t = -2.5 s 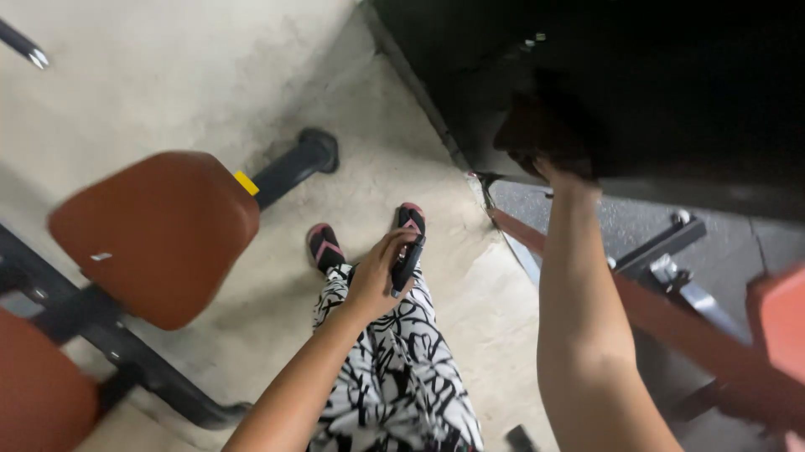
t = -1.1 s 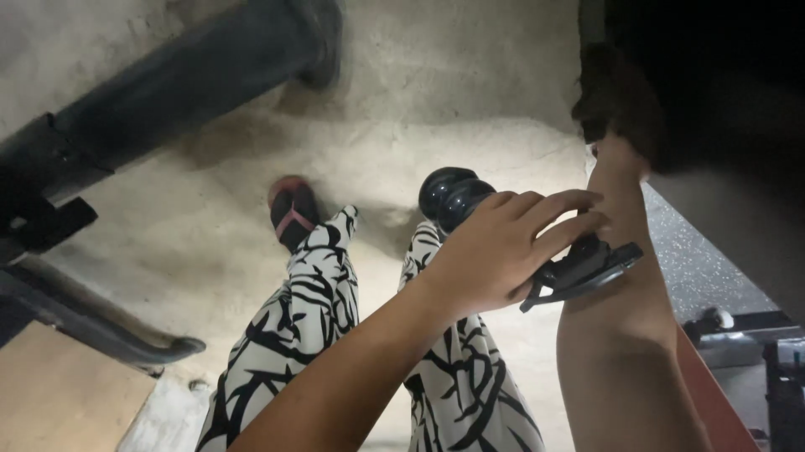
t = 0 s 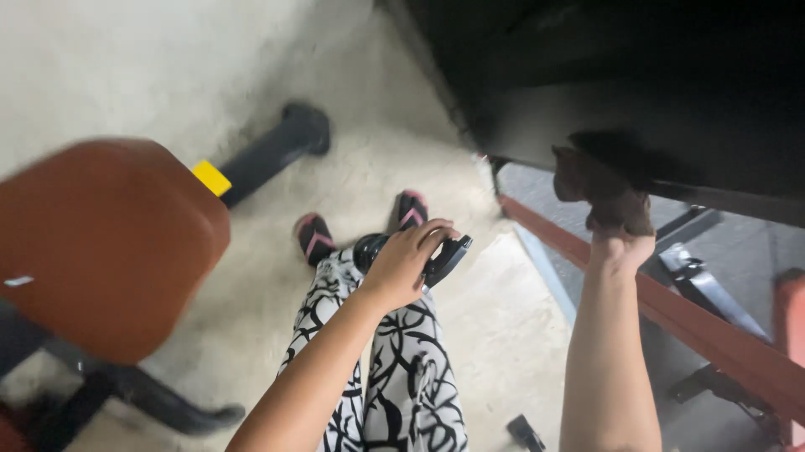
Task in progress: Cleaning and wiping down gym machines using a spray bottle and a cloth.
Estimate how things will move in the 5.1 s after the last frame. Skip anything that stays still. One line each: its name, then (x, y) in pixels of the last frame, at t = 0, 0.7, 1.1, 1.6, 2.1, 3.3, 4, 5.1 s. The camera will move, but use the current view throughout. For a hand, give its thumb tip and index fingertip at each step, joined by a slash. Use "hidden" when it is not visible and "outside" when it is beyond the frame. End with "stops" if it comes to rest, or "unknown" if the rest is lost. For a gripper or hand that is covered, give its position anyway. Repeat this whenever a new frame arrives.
black spray bottle: (405, 255) outside outside outside outside hidden hidden hidden
brown cloth: (604, 188) (674, 412) outside hidden outside hidden hidden hidden
left hand: (422, 278)/(454, 235) outside outside outside outside unknown
right hand: (644, 207)/(636, 181) outside/(720, 382) outside/(752, 444) unknown

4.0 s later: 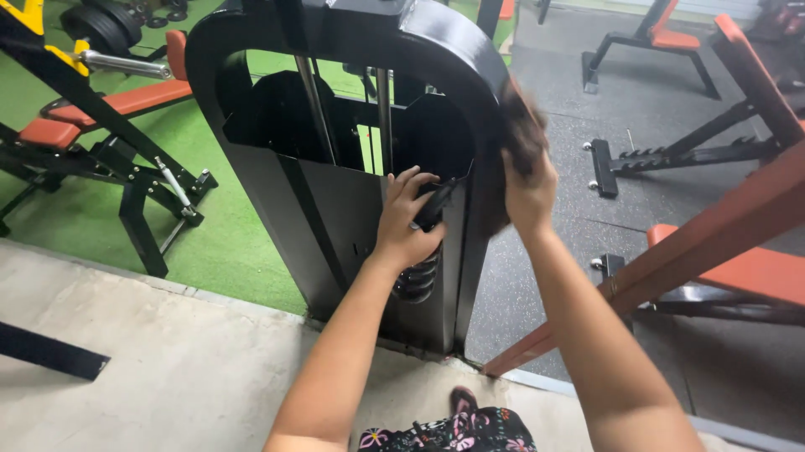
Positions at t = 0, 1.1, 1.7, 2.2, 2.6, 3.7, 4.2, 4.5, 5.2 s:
black spray bottle: (421, 245) (486, 136) (415, 74) (410, 46) (407, 35) (407, 31) (408, 44) (402, 61) (452, 67)
brown cloth: (518, 144) (550, 20) outside outside outside outside outside outside (505, 38)
left hand: (442, 221)/(447, 200) (488, 94)/(482, 59) (425, 32)/outside (421, 11)/outside (419, 6)/outside (416, 11)/outside (416, 5)/outside (414, 19)/outside (463, 60)/(470, 12)
right hand: (506, 153)/(517, 128) outside outside outside outside outside outside outside (489, 52)/(485, 31)

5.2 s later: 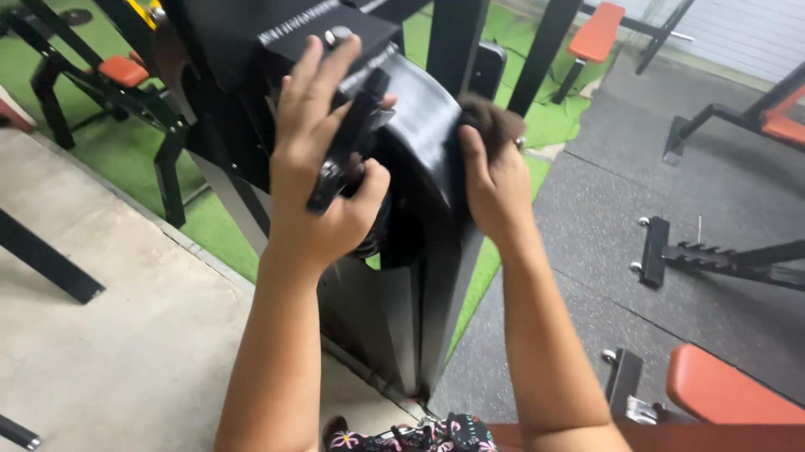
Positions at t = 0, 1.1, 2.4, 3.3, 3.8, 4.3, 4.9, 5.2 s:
black spray bottle: (352, 169) (400, 404) outside outside outside outside outside outside
brown cloth: (488, 126) (440, 402) outside outside outside outside outside outside
left hand: (372, 162)/(390, 107) (416, 412)/(436, 384) outside outside/(588, 449) outside outside outside outside
right hand: (461, 138)/(470, 109) (476, 377)/(454, 373) outside outside/(659, 441) outside outside outside outside

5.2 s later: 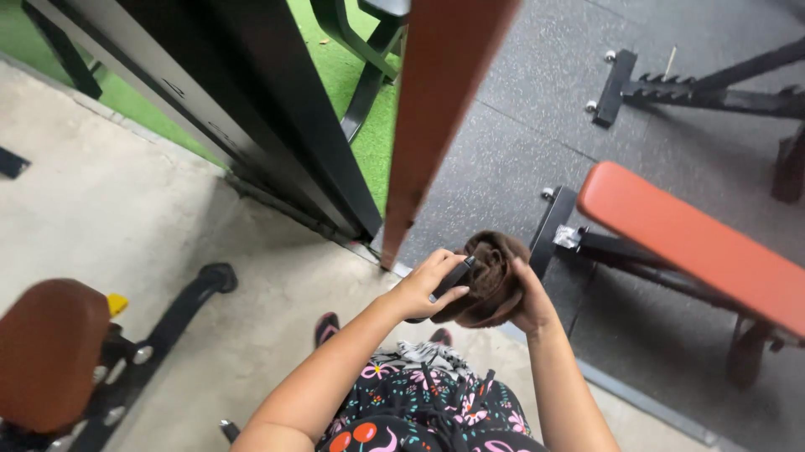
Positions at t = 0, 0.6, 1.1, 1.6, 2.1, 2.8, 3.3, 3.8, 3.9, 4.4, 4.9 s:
black spray bottle: (443, 286) (472, 244) (498, 170) (482, 147) (464, 114) (513, 84) (472, 67) (402, 36) (393, 35) (357, 45) (353, 38)
brown cloth: (491, 276) (517, 236) (522, 188) (523, 137) (485, 89) (526, 67) (479, 56) outside outside outside outside
left hand: (463, 289)/(465, 257) (494, 237)/(483, 198) (513, 158)/(505, 138) (495, 132)/(485, 114) (470, 105)/(455, 86) (522, 77)/(508, 60) (476, 55)/(463, 40) (402, 21)/(387, 7) (389, 19)/(374, 5) (351, 37)/(334, 25) (343, 29)/(325, 23)
right hand: (516, 260)/(493, 247) (532, 238)/(520, 211) (549, 173)/(530, 174) (537, 123)/(521, 111) (499, 72)/(478, 69) (527, 50)/(510, 51) (487, 24)/(468, 41) outside outside outside outside

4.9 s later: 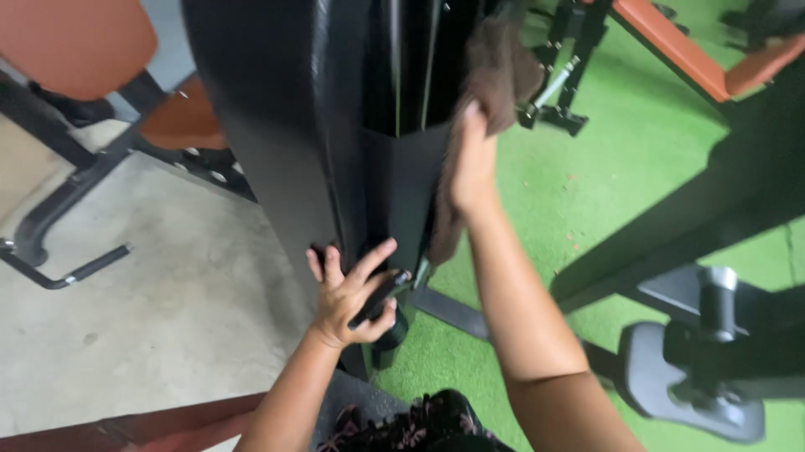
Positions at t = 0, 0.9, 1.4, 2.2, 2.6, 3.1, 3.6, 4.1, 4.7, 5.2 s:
black spray bottle: (384, 311) (362, 332) (339, 359) (356, 375) (371, 388) (393, 444) outside outside outside outside
brown cloth: (484, 113) (434, 263) (424, 264) (408, 288) (407, 315) (425, 417) outside (441, 378) (436, 281) (408, 329)
left hand: (393, 296)/(397, 271) (372, 322)/(381, 298) (353, 349)/(363, 324) (367, 371)/(370, 345) (383, 383)/(381, 348) (407, 439)/(395, 403) outside outside outside/(419, 428) (412, 442)/(393, 413)
right hand: (471, 113)/(470, 86) (416, 274)/(412, 253) (441, 249)/(422, 247) (434, 264)/(404, 258) (414, 293)/(397, 296) (429, 390)/(414, 393) (419, 445)/(399, 446) (463, 338)/(432, 344) (459, 241)/(429, 231) (415, 280)/(396, 281)

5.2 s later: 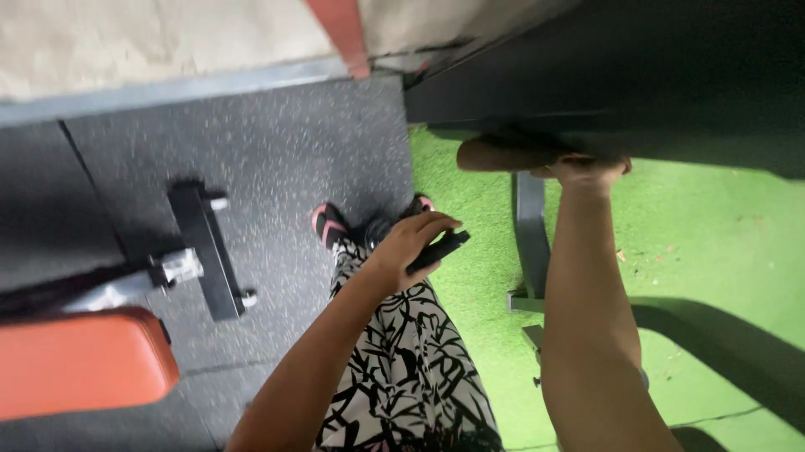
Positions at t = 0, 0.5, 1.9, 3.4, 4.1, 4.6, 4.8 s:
black spray bottle: (409, 245) (388, 203) (443, 230) (709, 431) outside outside outside
brown cloth: (528, 153) (468, 143) (580, 161) (790, 342) outside (659, 194) (740, 238)
left hand: (436, 262)/(456, 223) (411, 217)/(420, 182) (459, 254)/(489, 224) (682, 440)/(801, 431) outside outside outside
right hand: (620, 126)/(599, 95) (531, 132)/(508, 122) (655, 139)/(648, 108) outside outside (783, 171)/(748, 143) outside

